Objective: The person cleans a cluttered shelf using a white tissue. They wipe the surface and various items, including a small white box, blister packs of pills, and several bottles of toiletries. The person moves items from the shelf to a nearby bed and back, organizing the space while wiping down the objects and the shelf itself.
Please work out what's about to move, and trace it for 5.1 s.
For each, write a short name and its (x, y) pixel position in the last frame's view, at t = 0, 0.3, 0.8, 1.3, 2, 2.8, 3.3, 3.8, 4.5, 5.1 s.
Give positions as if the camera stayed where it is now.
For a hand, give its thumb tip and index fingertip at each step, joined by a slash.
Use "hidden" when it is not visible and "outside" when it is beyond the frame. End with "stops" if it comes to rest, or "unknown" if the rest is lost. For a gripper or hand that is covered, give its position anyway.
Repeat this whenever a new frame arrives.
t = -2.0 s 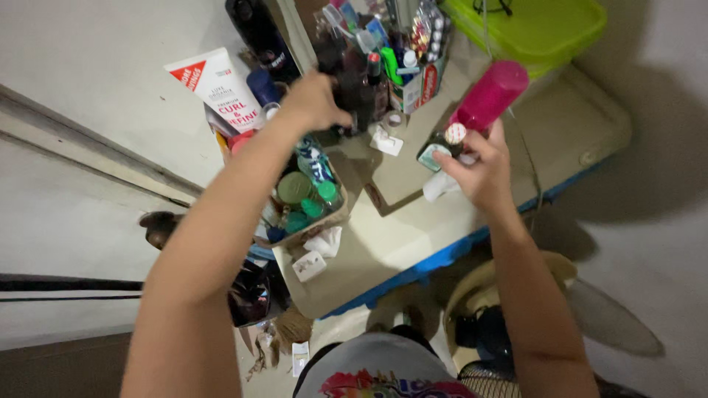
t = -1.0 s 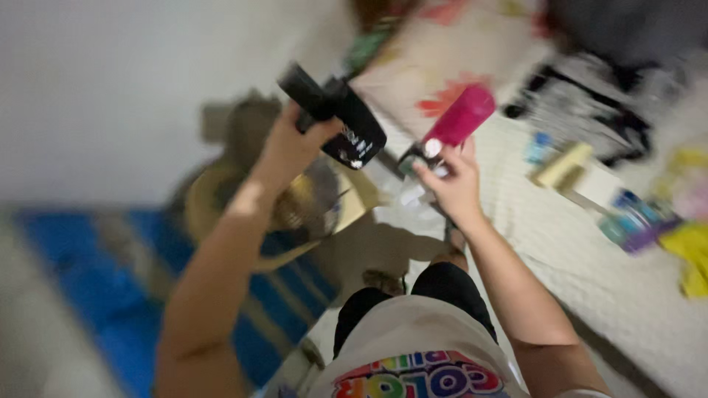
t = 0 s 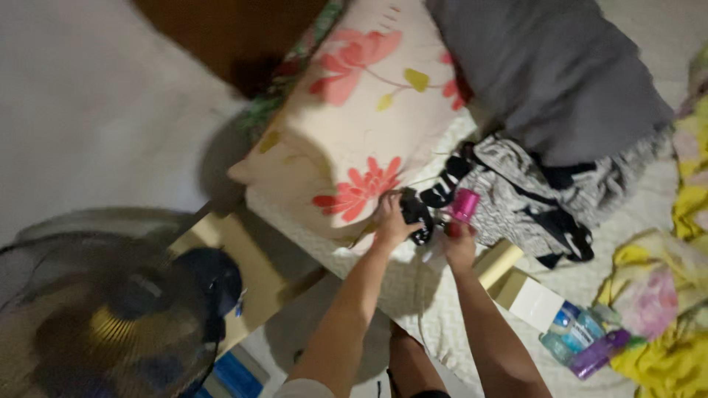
black toiletry bottles: (413, 216) (320, 235) (320, 235) (320, 235) (320, 235) (320, 235) (320, 235) (320, 235) (320, 235) hidden
pink bottle: (462, 208) (345, 223) (345, 223) (345, 223) (345, 223) (345, 223) (345, 223) (345, 223) (345, 223) hidden
small dark bottle with white cap: (440, 224) (347, 244) (347, 244) (347, 244) (347, 244) (347, 244) (347, 244) (347, 244) (347, 244) hidden
white tissue: (434, 251) (331, 263) outside outside hidden hidden (386, 255) hidden hidden outside
maroon spray bottle: hidden hidden hidden outside hidden (164, 266) (333, 187) (355, 178) (368, 184) hidden
Colgate box of toiletries and pill packs: hidden hidden hidden hidden hidden (252, 203) (410, 219) (403, 208) (440, 209) hidden
right hand: (439, 228)/(453, 218) (480, 200)/(492, 197) outside unknown

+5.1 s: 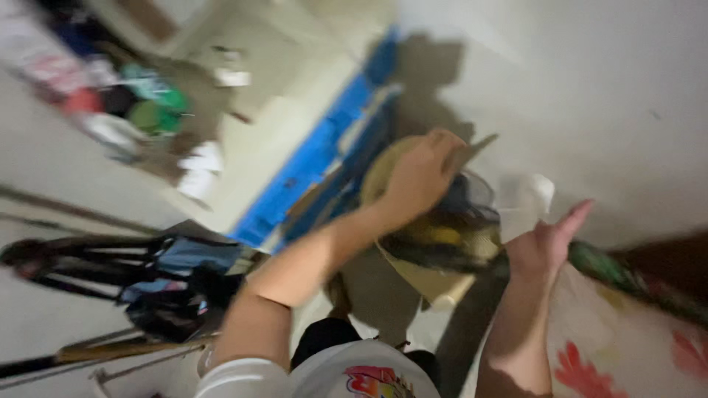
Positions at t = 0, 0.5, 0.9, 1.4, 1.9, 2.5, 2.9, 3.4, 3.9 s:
white tissue: (524, 207) (358, 112) (368, 102) (354, 97) (308, 97) (270, 113) (249, 126) (233, 158) outside
small white card: (233, 77) (233, 77) (233, 77) (233, 77) (233, 77) (207, 84) (197, 88) (106, 139) outside
small crumpled white scrap: (260, 65) (260, 65) (260, 65) hidden hidden (77, 34) (16, 87) (45, 165) outside
left hand: (456, 160)/(459, 147) (231, 83)/(237, 66) (247, 72)/(246, 63) (225, 108)/(225, 105) (223, 93)/(231, 89) (120, 56)/(115, 51) (99, 91)/(85, 71) (114, 145)/(122, 138) (19, 244)/(5, 235)
right hand: (588, 205)/(534, 180) (392, 92)/(376, 84) (388, 90)/(373, 83) (370, 79)/(355, 72) (309, 75)/(299, 75) (242, 97)/(244, 96) (233, 99)/(225, 100) (205, 126)/(201, 129) (2, 243)/outside

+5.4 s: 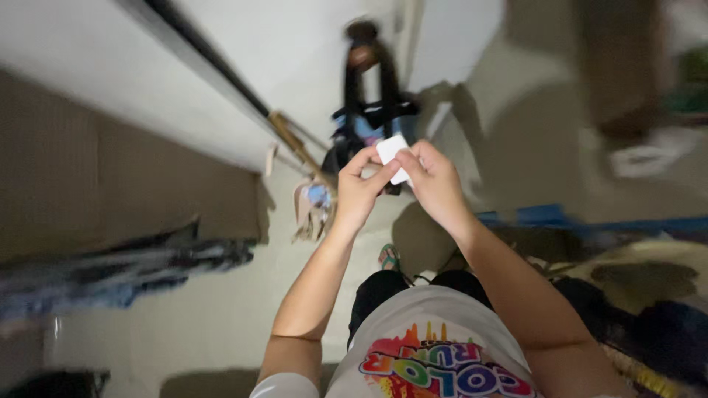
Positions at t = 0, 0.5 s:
small white card: (395, 157) (693, 60)
left hand: (396, 162)/(393, 153) (609, 70)/(606, 44)
right hand: (402, 153)/(407, 166) outside

